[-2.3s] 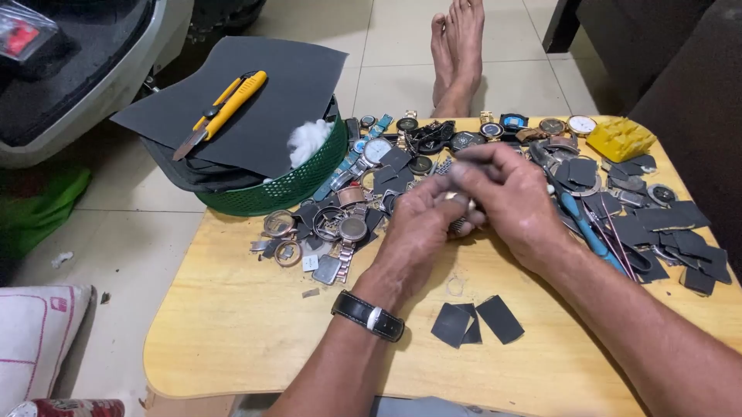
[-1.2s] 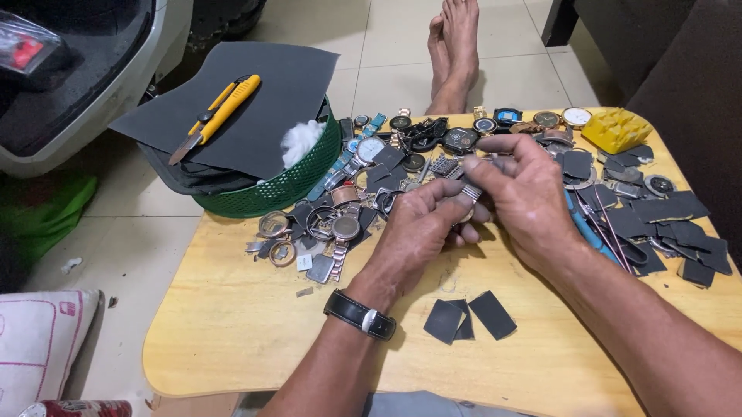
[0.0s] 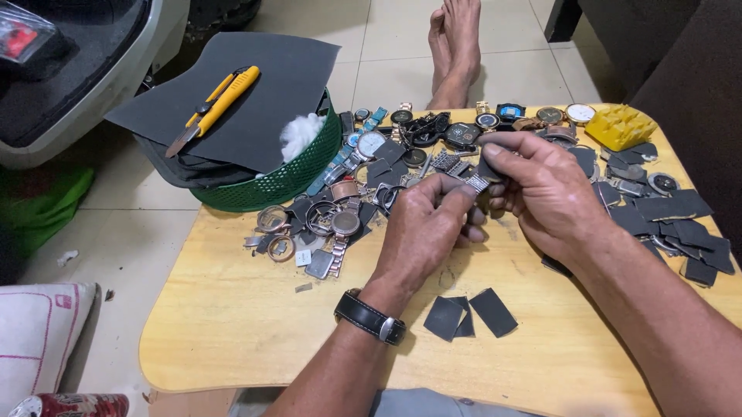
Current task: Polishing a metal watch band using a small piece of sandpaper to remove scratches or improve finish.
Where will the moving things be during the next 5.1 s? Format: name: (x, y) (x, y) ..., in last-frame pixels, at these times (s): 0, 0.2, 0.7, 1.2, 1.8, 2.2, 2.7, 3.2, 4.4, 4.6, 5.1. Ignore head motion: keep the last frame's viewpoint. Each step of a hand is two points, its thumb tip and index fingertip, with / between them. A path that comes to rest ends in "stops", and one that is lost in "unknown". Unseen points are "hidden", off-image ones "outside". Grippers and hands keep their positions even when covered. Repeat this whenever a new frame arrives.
small dark sandpaper piece: (489, 169) (477, 183) (479, 180) (479, 184) (470, 185) (467, 193) (477, 182) (470, 188) (491, 152) (477, 172) (479, 175)
left hand: (464, 193)/(473, 200) (473, 203)/(480, 202) (473, 208)/(482, 213) (466, 204)/(478, 205) (463, 201)/(478, 200) (463, 198)/(480, 203) (465, 199)/(484, 199) (459, 196)/(481, 198) (463, 197)/(470, 179) (472, 193)/(481, 186) (462, 198)/(473, 187)
right hand: (490, 148)/(487, 137) (473, 163)/(473, 149) (476, 160)/(483, 145) (477, 164)/(486, 144) (469, 163)/(484, 142) (463, 172)/(472, 149) (470, 159)/(476, 145) (464, 162)/(473, 147) (481, 142)/(504, 125) (471, 149)/(478, 136) (482, 152)/(484, 142)

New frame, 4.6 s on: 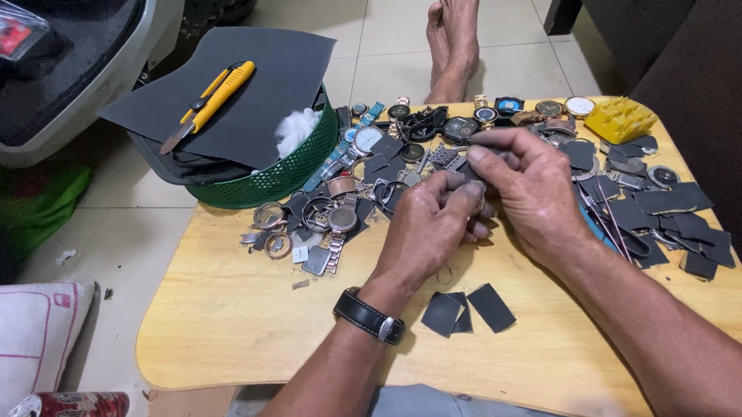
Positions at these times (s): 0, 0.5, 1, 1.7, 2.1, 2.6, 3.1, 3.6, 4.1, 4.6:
metal watch with silver link band: (477, 195) (472, 201) (468, 203) (467, 201) (459, 193) (465, 192) (467, 191) (454, 196) (471, 195) (458, 195)
small dark sandpaper piece: (475, 170) (478, 173) (470, 185) (466, 182) (475, 170) (478, 178) (482, 175) (467, 191) (477, 180) (466, 192)
left hand: (470, 192)/(479, 184) (460, 197)/(471, 185) (456, 192)/(470, 183) (457, 195)/(466, 168) (455, 196)/(461, 175) (461, 201)/(474, 191) (468, 198)/(478, 191) (456, 197)/(473, 191) (468, 203)/(482, 195) (467, 207)/(476, 189)
right hand: (469, 147)/(476, 134) (480, 150)/(483, 139) (467, 165)/(476, 143) (468, 159)/(475, 143) (461, 165)/(473, 139) (473, 153)/(476, 135) (476, 155)/(487, 130) (454, 168)/(467, 137) (470, 156)/(484, 136) (454, 168)/(474, 140)

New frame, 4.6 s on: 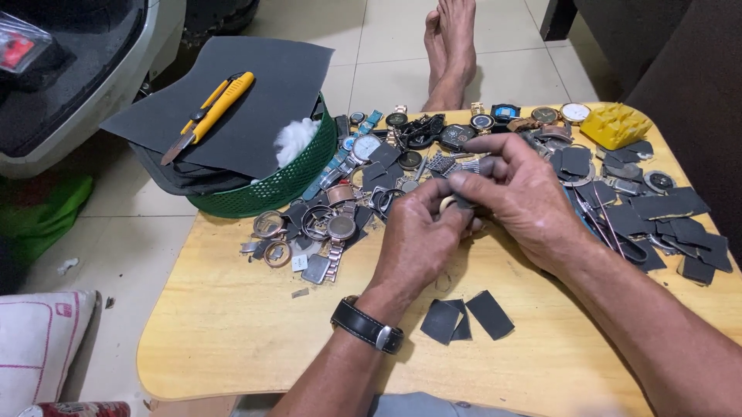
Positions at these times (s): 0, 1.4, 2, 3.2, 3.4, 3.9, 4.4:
small dark sandpaper piece: (463, 197) (469, 187) (481, 176) (477, 185) (466, 192) (477, 184) (471, 185)
right hand: (450, 173)/(470, 145) (460, 165)/(475, 140) (477, 159)/(488, 142) (469, 161)/(475, 149) (452, 174)/(455, 160) (470, 163)/(476, 144) (462, 161)/(479, 136)

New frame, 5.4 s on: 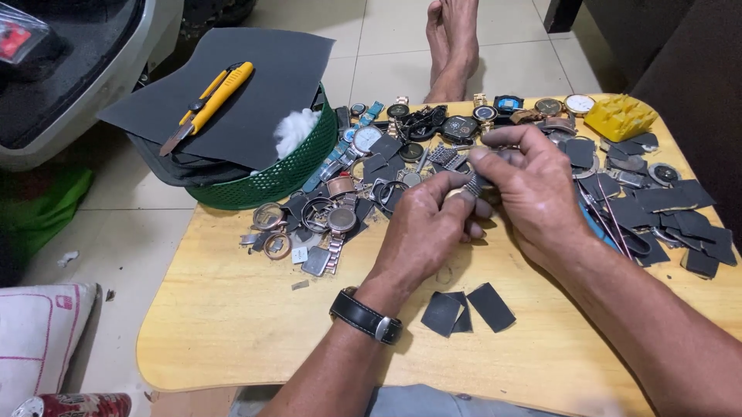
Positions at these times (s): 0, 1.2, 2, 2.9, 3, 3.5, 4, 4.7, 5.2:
metal watch with silver link band: (467, 190) (467, 192) (459, 193) (450, 189) (451, 187) (456, 181) (457, 189) (473, 191) (456, 184)
small dark sandpaper piece: (480, 173) (482, 178) (469, 186) (464, 176) (466, 180) (475, 182) (475, 184) (486, 166) (480, 173)
left hand: (462, 198)/(479, 189) (465, 203)/(481, 201) (463, 204)/(472, 186) (458, 198)/(467, 179) (458, 196)/(466, 177) (463, 189)/(470, 165) (463, 197)/(460, 169) (477, 201)/(483, 191) (446, 183)/(455, 176)
right hand: (477, 152)/(491, 135) (474, 154)/(489, 135) (460, 158)/(479, 128) (449, 161)/(462, 146) (455, 154)/(463, 147) (469, 154)/(483, 132) (458, 157)/(467, 137) (484, 145)/(489, 135) (480, 145)/(492, 125)

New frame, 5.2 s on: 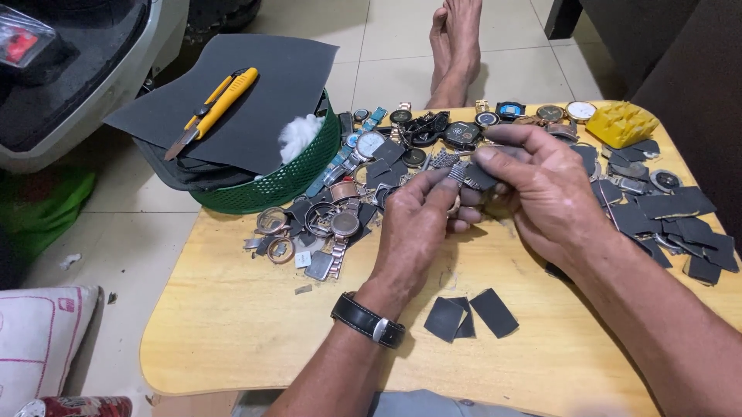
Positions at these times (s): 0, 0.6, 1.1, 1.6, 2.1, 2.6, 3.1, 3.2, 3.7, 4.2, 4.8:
metal watch with silver link band: (457, 185) (448, 182) (448, 186) (460, 191) (455, 190) (469, 195) (460, 193) (453, 193) (470, 194) (448, 198) (471, 196)
small dark sandpaper piece: (480, 175) (458, 180) (461, 186) (472, 178) (469, 182) (474, 179) (468, 183) (461, 187) (477, 177) (462, 191) (486, 175)
left hand: (447, 184)/(455, 177) (444, 186)/(451, 167) (457, 198)/(457, 164) (465, 199)/(468, 185) (466, 193)/(477, 191) (473, 203)/(485, 199) (465, 201)/(476, 191) (459, 196)/(471, 190) (467, 203)/(482, 197) (459, 197)/(473, 191) (469, 210)/(483, 195)
right hand: (481, 147)/(492, 127) (470, 167)/(471, 158) (470, 177)/(475, 145) (479, 160)/(483, 146) (465, 162)/(464, 148) (474, 157)/(486, 139) (463, 161)/(472, 143) (450, 170)/(465, 141) (474, 159)/(491, 139) (449, 174)/(473, 137) (484, 157)/(495, 138)

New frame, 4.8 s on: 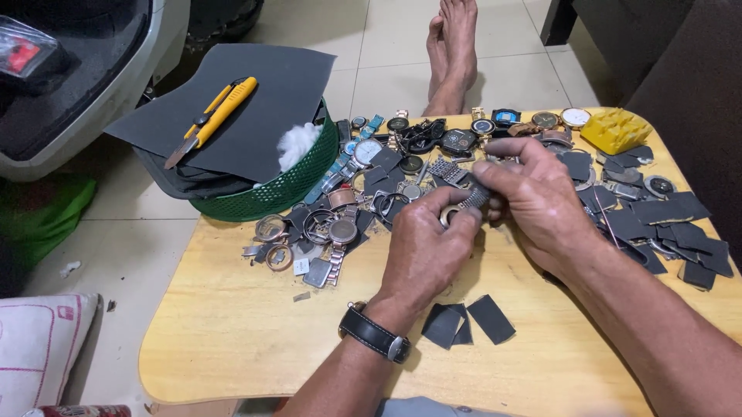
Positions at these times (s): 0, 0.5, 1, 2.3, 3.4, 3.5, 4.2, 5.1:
metal watch with silver link band: (467, 204) (467, 206) (475, 206) (467, 200) (457, 201) (454, 203) (447, 205) (468, 205)
small dark sandpaper piece: (482, 183) (483, 186) (487, 174) (482, 182) (464, 192) (457, 190) (468, 188) (479, 186)
left hand: (466, 218)/(480, 204) (469, 219)/(481, 209) (471, 222)/(479, 217) (462, 207)/(469, 201) (445, 201)/(458, 183) (450, 201)/(465, 183) (458, 201)/(469, 200) (464, 216)/(477, 203)
right hand: (480, 165)/(491, 146) (477, 165)/(494, 144) (486, 153)/(498, 148) (474, 163)/(495, 148) (463, 161)/(471, 138) (461, 170)/(469, 158) (468, 167)/(467, 159) (472, 161)/(487, 145)

